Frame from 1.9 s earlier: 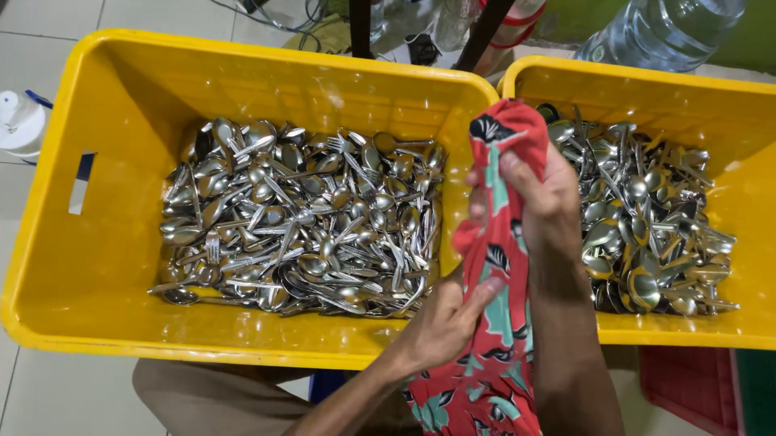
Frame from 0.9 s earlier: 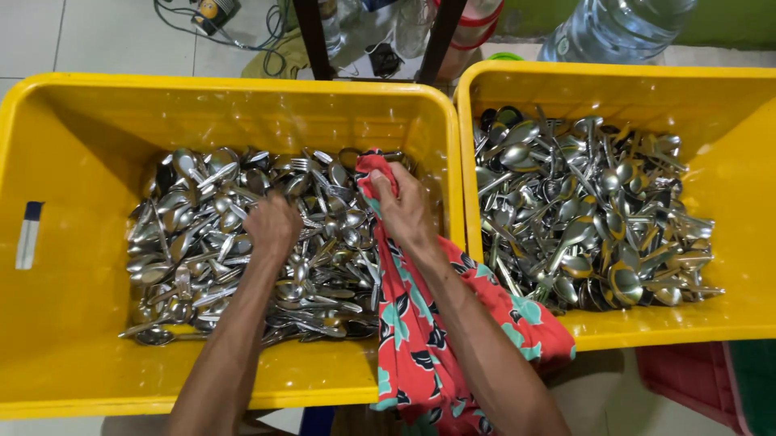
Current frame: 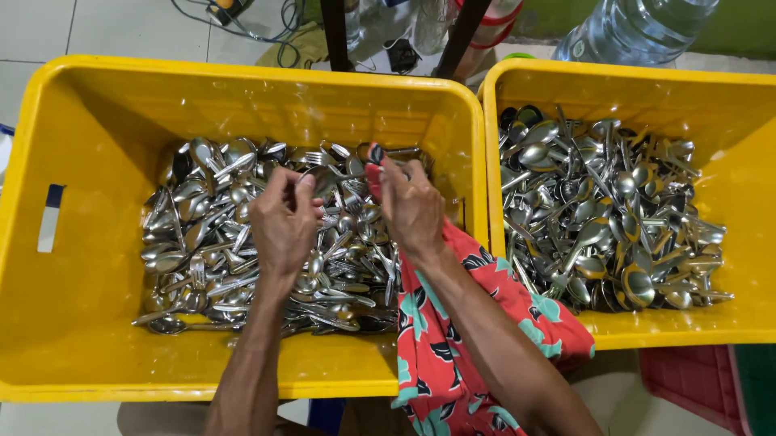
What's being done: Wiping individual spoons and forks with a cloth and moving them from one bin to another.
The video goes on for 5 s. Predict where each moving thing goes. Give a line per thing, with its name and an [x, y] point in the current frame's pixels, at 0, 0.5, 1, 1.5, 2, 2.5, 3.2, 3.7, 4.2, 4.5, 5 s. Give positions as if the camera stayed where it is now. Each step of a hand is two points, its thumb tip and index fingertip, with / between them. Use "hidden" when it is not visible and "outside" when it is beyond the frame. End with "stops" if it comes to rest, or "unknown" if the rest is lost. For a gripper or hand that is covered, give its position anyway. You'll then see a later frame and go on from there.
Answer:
red floral cloth: [461, 327] [444, 318] [433, 322] [441, 326] [439, 314] [446, 327] [442, 316] [454, 326] [449, 324] [446, 321] [455, 327]
steel spoon: [333, 184] [354, 219] [321, 193] [316, 186] [394, 127] [324, 178] [348, 175] [362, 195] stops
left hand: [305, 178]/[313, 184] [312, 194]/[315, 204] [317, 187]/[319, 200] [295, 169]/[302, 176] [395, 228]/[388, 242] [334, 181]/[358, 178] [337, 191]/[360, 190] [353, 203]/[373, 216] [354, 210]/[370, 226] [350, 210]/[368, 228] [348, 207]/[365, 218]
right hand: [385, 172]/[379, 164] [380, 198]/[375, 188] [343, 218]/[360, 238] [357, 207]/[351, 222] [403, 161]/[389, 169] [347, 204]/[348, 220] [394, 165]/[394, 169] [371, 181]/[370, 179] [385, 173]/[385, 175] [400, 165]/[400, 161] [377, 176]/[364, 166]

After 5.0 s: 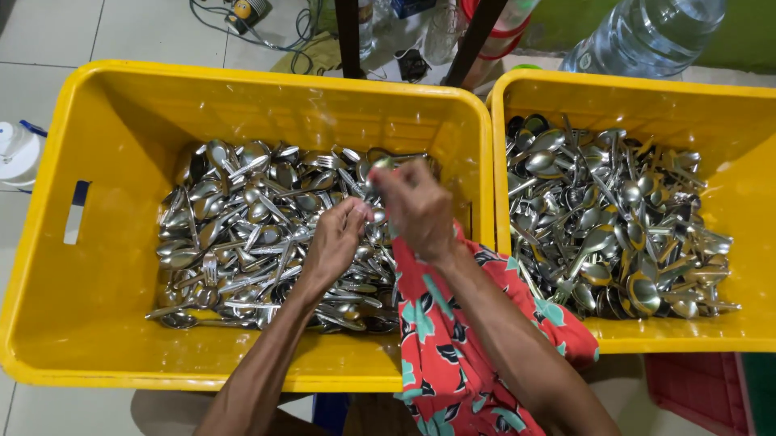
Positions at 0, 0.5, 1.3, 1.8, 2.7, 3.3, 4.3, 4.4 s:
red floral cloth: [461, 329] [461, 333] [461, 331] [454, 327] [447, 305] [440, 311] [449, 325] [448, 325]
steel spoon: [369, 201] [368, 206] [371, 200] [376, 201] [367, 187] [366, 186] [316, 201] [325, 197]
left hand: [356, 211]/[373, 222] [362, 218]/[370, 229] [364, 217]/[377, 229] [358, 215]/[375, 228] [362, 203]/[376, 211] [360, 202]/[372, 217] [293, 170]/[320, 182] [313, 179]/[335, 189]
right hand: [386, 182]/[373, 172] [377, 181]/[374, 182] [372, 193]/[366, 189] [405, 165]/[399, 157] [423, 159]/[418, 157] [412, 162]/[384, 179] [353, 236]/[354, 251] [360, 230]/[361, 245]

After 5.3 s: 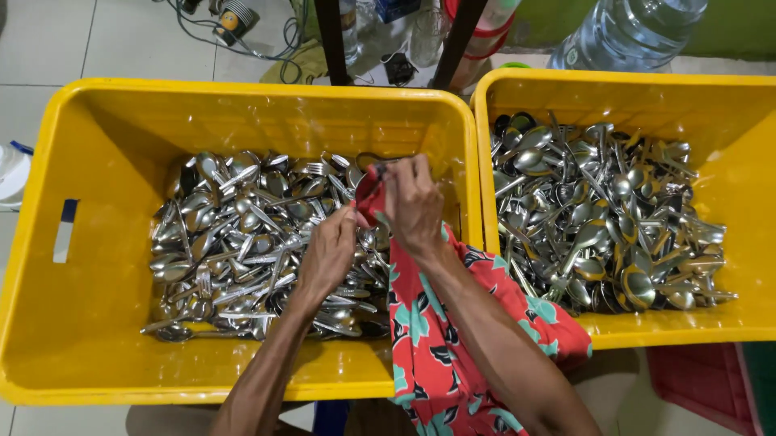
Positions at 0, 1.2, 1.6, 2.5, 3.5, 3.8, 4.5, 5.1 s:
red floral cloth: [451, 325] [435, 309] [434, 301] [494, 351] [490, 317] [488, 307] [471, 304] [482, 297]
short steel soup spoon: hidden hidden hidden hidden hidden hidden [345, 182] [361, 176]
left hand: [349, 216]/[366, 229] [348, 202]/[356, 217] [310, 182]/[327, 207] [464, 254]/[474, 224] [354, 190]/[347, 196] [356, 161]/[350, 163] [323, 208]/[323, 201] [338, 208]/[342, 208]
right hand: [389, 171]/[390, 170] [389, 172]/[384, 168] [418, 193]/[404, 187] [471, 236]/[464, 234] [376, 248]/[371, 232] [377, 248]/[378, 238] [407, 162]/[399, 168] [359, 200]/[356, 198]

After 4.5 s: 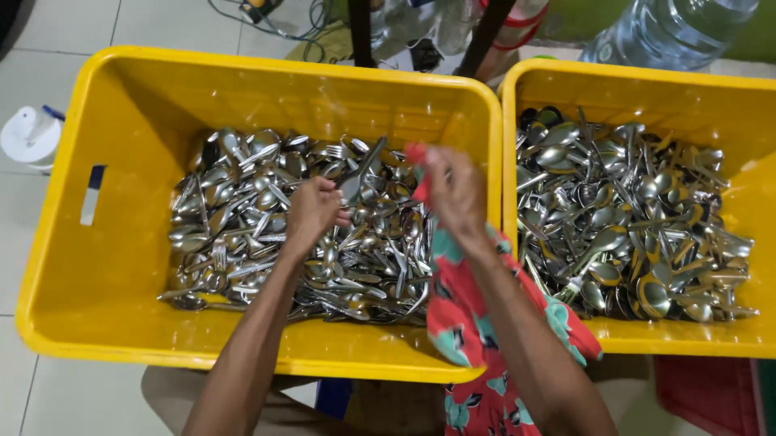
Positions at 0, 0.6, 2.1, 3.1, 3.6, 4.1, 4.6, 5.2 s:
red floral cloth: [483, 303] [494, 297] [474, 289] [482, 311] [482, 305] [493, 305] [496, 303] [487, 311]
short steel soup spoon: [361, 172] [379, 166] [367, 190] [341, 183] [361, 186] [369, 197] [373, 193] [358, 178]
left hand: [337, 197]/[338, 190] [354, 197]/[358, 197] [332, 199]/[338, 199] [364, 189]/[374, 199] [348, 198]/[368, 211] [359, 211]/[376, 231] [359, 213]/[375, 229] [340, 192]/[357, 210]
right hand: [428, 154]/[418, 160] [375, 190]/[372, 188] [410, 158]/[416, 150] [382, 199]/[382, 203] [398, 176]/[394, 167] [382, 177]/[385, 178] [386, 175]/[387, 176] [393, 164]/[392, 157]

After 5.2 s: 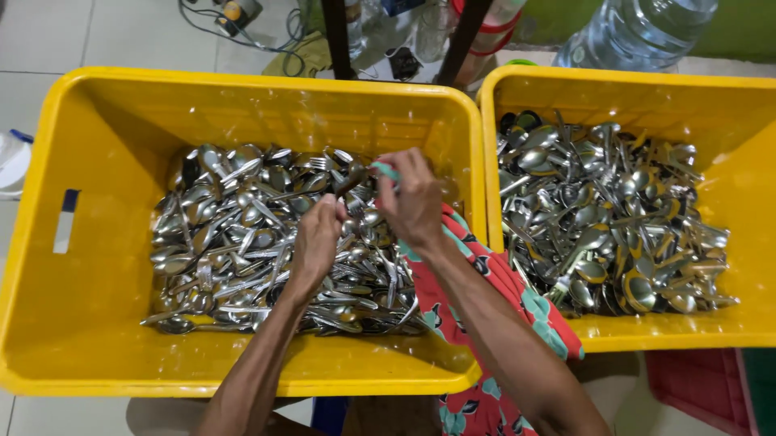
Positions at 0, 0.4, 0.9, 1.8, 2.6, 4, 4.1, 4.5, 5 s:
red floral cloth: [483, 315] [478, 312] [478, 316] [469, 305] [490, 313] [487, 309] [486, 310] [492, 321] [478, 324]
short steel soup spoon: [346, 188] [348, 195] [355, 195] [349, 189] [346, 175] [355, 180] [343, 177] [287, 156] hidden
left hand: [328, 203]/[346, 220] [340, 206]/[356, 217] [350, 210]/[361, 220] [328, 196]/[335, 200] [326, 176]/[354, 178] [358, 207]/[351, 186] [359, 200]/[347, 179] [297, 176]/[310, 174] [357, 215]/[352, 212]
right hand: [381, 172]/[379, 165] [359, 186]/[352, 177] [366, 178]/[358, 170] [383, 173]/[381, 177] [352, 204]/[347, 195] [357, 199]/[355, 193] [362, 188]/[359, 183] [356, 237]/[352, 243] [384, 237]/[388, 228]

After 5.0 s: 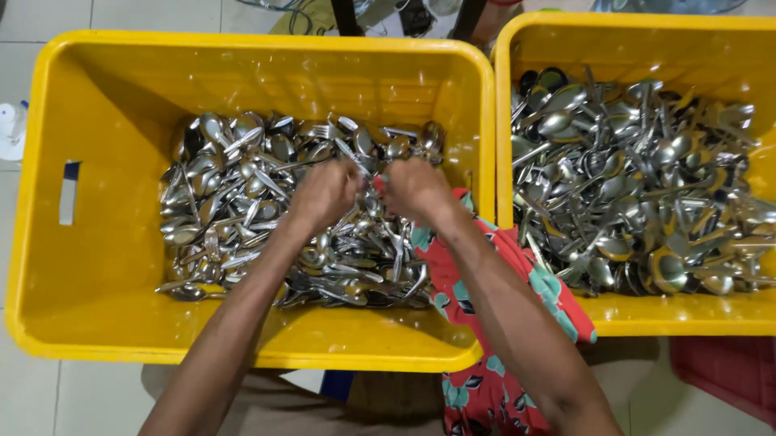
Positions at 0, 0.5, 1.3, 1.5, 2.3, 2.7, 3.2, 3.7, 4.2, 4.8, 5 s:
red floral cloth: [487, 303] [486, 299] [479, 288] [485, 292] [491, 290] [480, 277] [481, 283] [483, 298] [488, 288] [476, 272] [474, 273]
long steel spoon: hidden hidden [357, 163] [360, 171] [363, 169] [364, 161] [378, 156] [363, 151] [373, 155] [374, 155] [355, 147]
left hand: [362, 188]/[358, 185] [316, 195]/[314, 187] [336, 187]/[347, 194] [348, 183]/[360, 194] [350, 187]/[359, 202] [348, 188]/[358, 204] [343, 191]/[362, 201] [334, 186]/[356, 197] [346, 191]/[362, 203] [328, 186]/[348, 189] [333, 189]/[349, 193]
right hand: [391, 211]/[396, 202] [398, 194]/[392, 189] [392, 143]/[392, 135] [382, 145]/[381, 143] [387, 147]/[385, 143] [408, 109]/[410, 113] [415, 113]/[421, 109] [364, 148]/[355, 145] [402, 123]/[396, 119] [435, 108]/[432, 98] [426, 105]/[418, 94]

